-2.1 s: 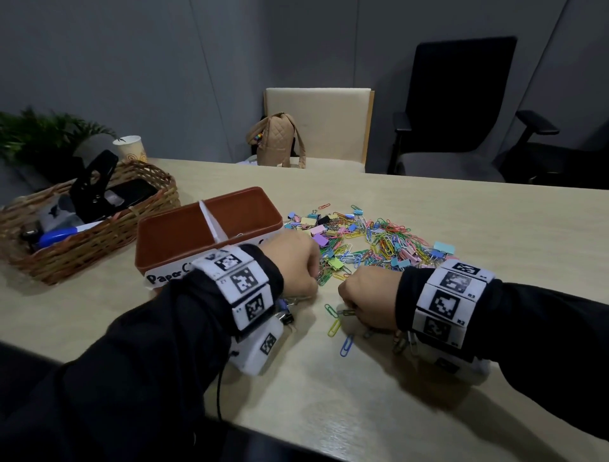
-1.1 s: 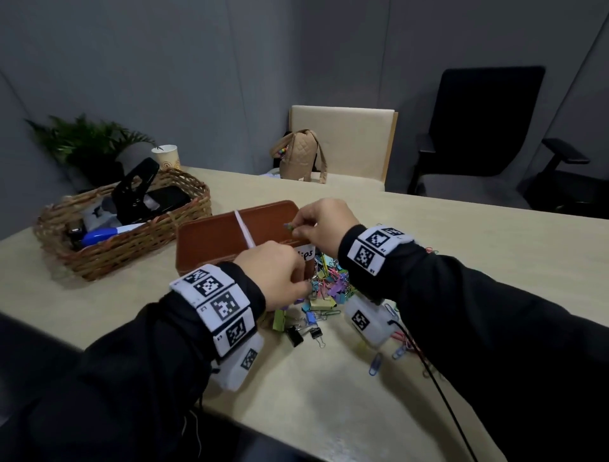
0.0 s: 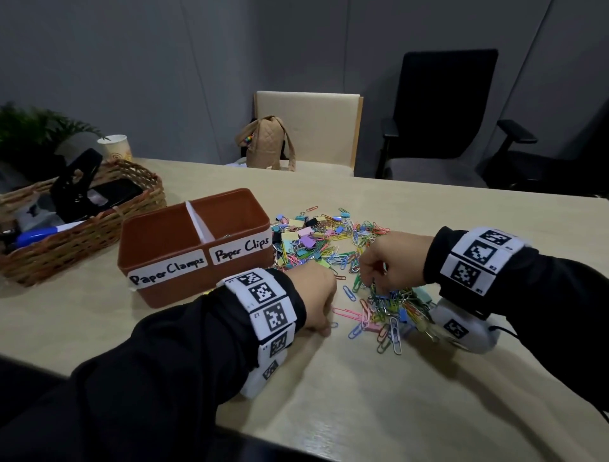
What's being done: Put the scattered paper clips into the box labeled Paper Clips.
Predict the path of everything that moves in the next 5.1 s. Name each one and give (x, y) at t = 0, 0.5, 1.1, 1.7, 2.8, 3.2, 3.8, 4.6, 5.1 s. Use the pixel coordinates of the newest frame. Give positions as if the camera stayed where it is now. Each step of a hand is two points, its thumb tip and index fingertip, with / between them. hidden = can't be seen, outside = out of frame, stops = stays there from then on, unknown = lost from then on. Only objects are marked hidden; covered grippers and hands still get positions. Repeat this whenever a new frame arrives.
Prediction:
left hand: (331, 332)/(322, 308) (329, 306)/(319, 303) (324, 289)/(341, 290) (362, 307)/(339, 305) (332, 303)/(325, 299) (285, 237)/(282, 238) (233, 227)/(232, 210) (339, 303)/(337, 274) (340, 294)/(340, 282)
right hand: (378, 287)/(366, 287) (378, 282)/(371, 282) (383, 309)/(365, 294) (413, 270)/(417, 264) (359, 281)/(355, 290) (323, 248)/(326, 246) (248, 207)/(246, 201) (377, 296)/(350, 266) (373, 295)/(360, 283)

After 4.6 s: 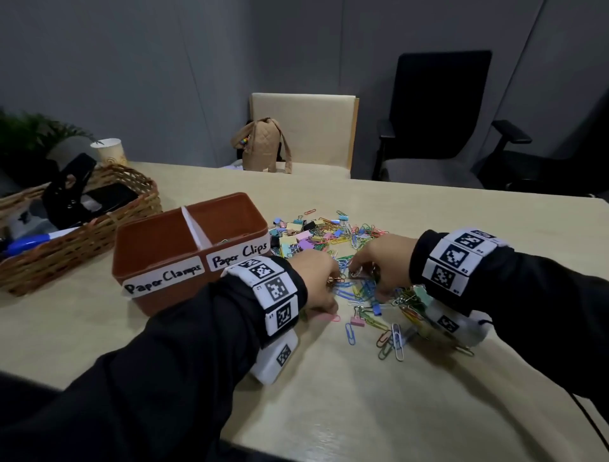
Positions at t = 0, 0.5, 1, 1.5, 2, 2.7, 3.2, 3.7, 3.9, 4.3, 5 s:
left hand: (339, 308)/(337, 279) (340, 300)/(340, 287) (348, 302)/(347, 280) (335, 290)/(334, 290) (288, 239)/(290, 241) (223, 224)/(229, 212) (284, 270)/(286, 259) (298, 255)/(307, 249) (300, 254)/(311, 250) (342, 287)/(338, 269) (360, 282)/(354, 276)
right hand: (378, 301)/(350, 271) (374, 299)/(360, 287) (372, 301)/(362, 291) (366, 287)/(362, 277) (338, 247)/(339, 240) (245, 221)/(239, 206) (319, 254)/(305, 250) (334, 280)/(330, 261) (337, 272)/(342, 267) (359, 254)/(372, 246) (378, 245)/(388, 245)

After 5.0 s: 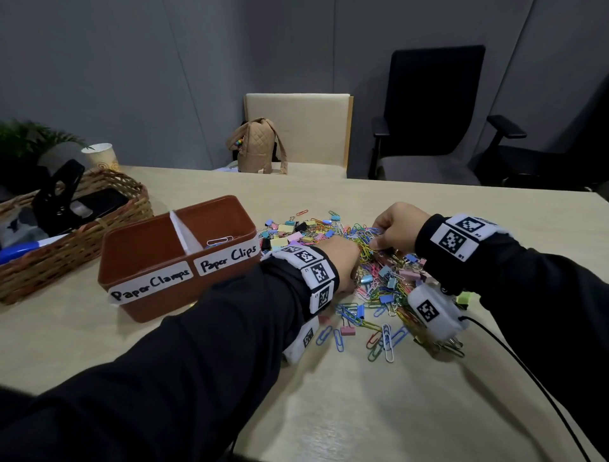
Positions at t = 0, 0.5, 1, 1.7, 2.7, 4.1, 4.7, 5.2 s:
bunch of blue and yellow paper clips: (373, 234) (328, 211) (225, 196) hidden hidden hidden hidden hidden
left hand: (351, 283)/(344, 277) (300, 230)/(295, 236) (205, 222)/(206, 224) (287, 272)/(283, 275) (307, 290)/(312, 292) (311, 287)/(313, 280) (289, 284)/(282, 285) (313, 279)/(297, 275)
right hand: (368, 245)/(377, 245) (328, 221)/(333, 224) (226, 207)/(227, 208) (314, 254)/(307, 258) (352, 259)/(329, 271) (344, 334)/(349, 296) (348, 304)/(337, 292) (345, 292)/(336, 302)

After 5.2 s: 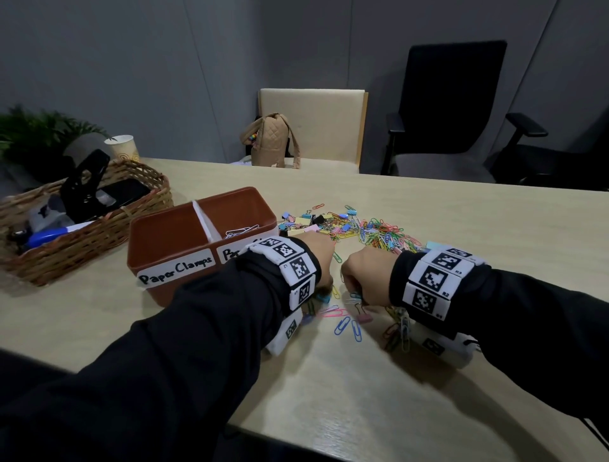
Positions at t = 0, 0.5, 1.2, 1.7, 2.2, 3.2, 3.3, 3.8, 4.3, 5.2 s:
blue paper clip: hidden (359, 276) (339, 225) (307, 196) hidden hidden hidden hidden hidden hidden
left hand: (330, 271)/(316, 265) (326, 285)/(321, 275) (293, 225)/(301, 233) (237, 197)/(246, 201) (255, 198)/(252, 208) (309, 257)/(325, 248) (317, 259)/(334, 253) (337, 281)/(339, 269) (331, 268)/(325, 268) (259, 211)/(250, 204)
right hand: (362, 284)/(354, 294) (368, 271)/(353, 281) (342, 237)/(336, 234) (307, 209)/(306, 205) (287, 198)/(279, 193) (345, 276)/(346, 271) (354, 271)/(349, 274) (355, 281)/(355, 251) (363, 278)/(362, 271) (356, 271)/(367, 274)

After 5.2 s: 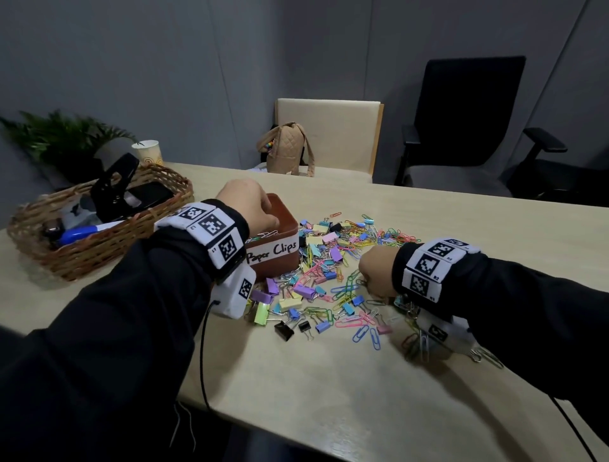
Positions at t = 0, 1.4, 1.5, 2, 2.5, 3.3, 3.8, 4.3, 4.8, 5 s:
left hand: (281, 217)/(272, 210) (344, 314)/(344, 278) (343, 318)/(346, 279) (349, 304)/(348, 289) (351, 302)/(347, 291) (283, 219)/(283, 222) (273, 235)/(260, 235) (322, 302)/(327, 293) (321, 282)/(330, 283) (326, 290)/(338, 301)
right hand: (374, 280)/(385, 283) (371, 316)/(351, 279) (372, 309)/(357, 284) (359, 296)/(355, 282) (369, 289)/(368, 293) (328, 217)/(330, 213) (284, 211)/(277, 210) (343, 286)/(341, 290) (365, 289)/(353, 294) (369, 311)/(349, 296)

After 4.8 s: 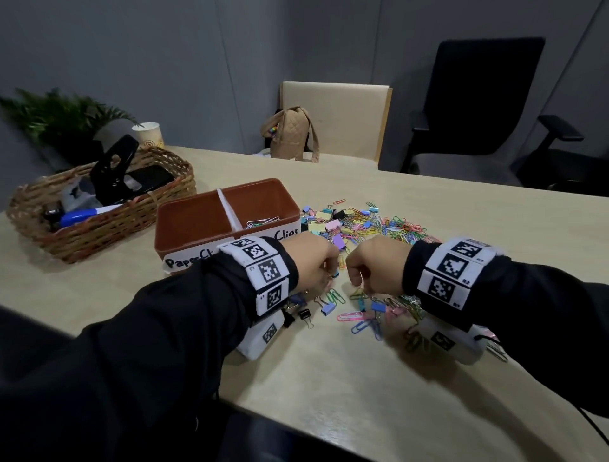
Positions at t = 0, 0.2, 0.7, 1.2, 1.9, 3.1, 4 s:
left hand: (323, 270)/(333, 271) (328, 278)/(340, 289) (348, 302)/(347, 294) (345, 292)/(343, 292) (349, 298)/(342, 294) (340, 307)/(327, 289) (341, 269)/(333, 283)
right hand: (368, 277)/(355, 282) (371, 300)/(352, 284) (378, 291)/(372, 293) (384, 297)/(372, 288) (385, 266)/(374, 276) (370, 283)/(375, 282) (363, 289)/(351, 273)

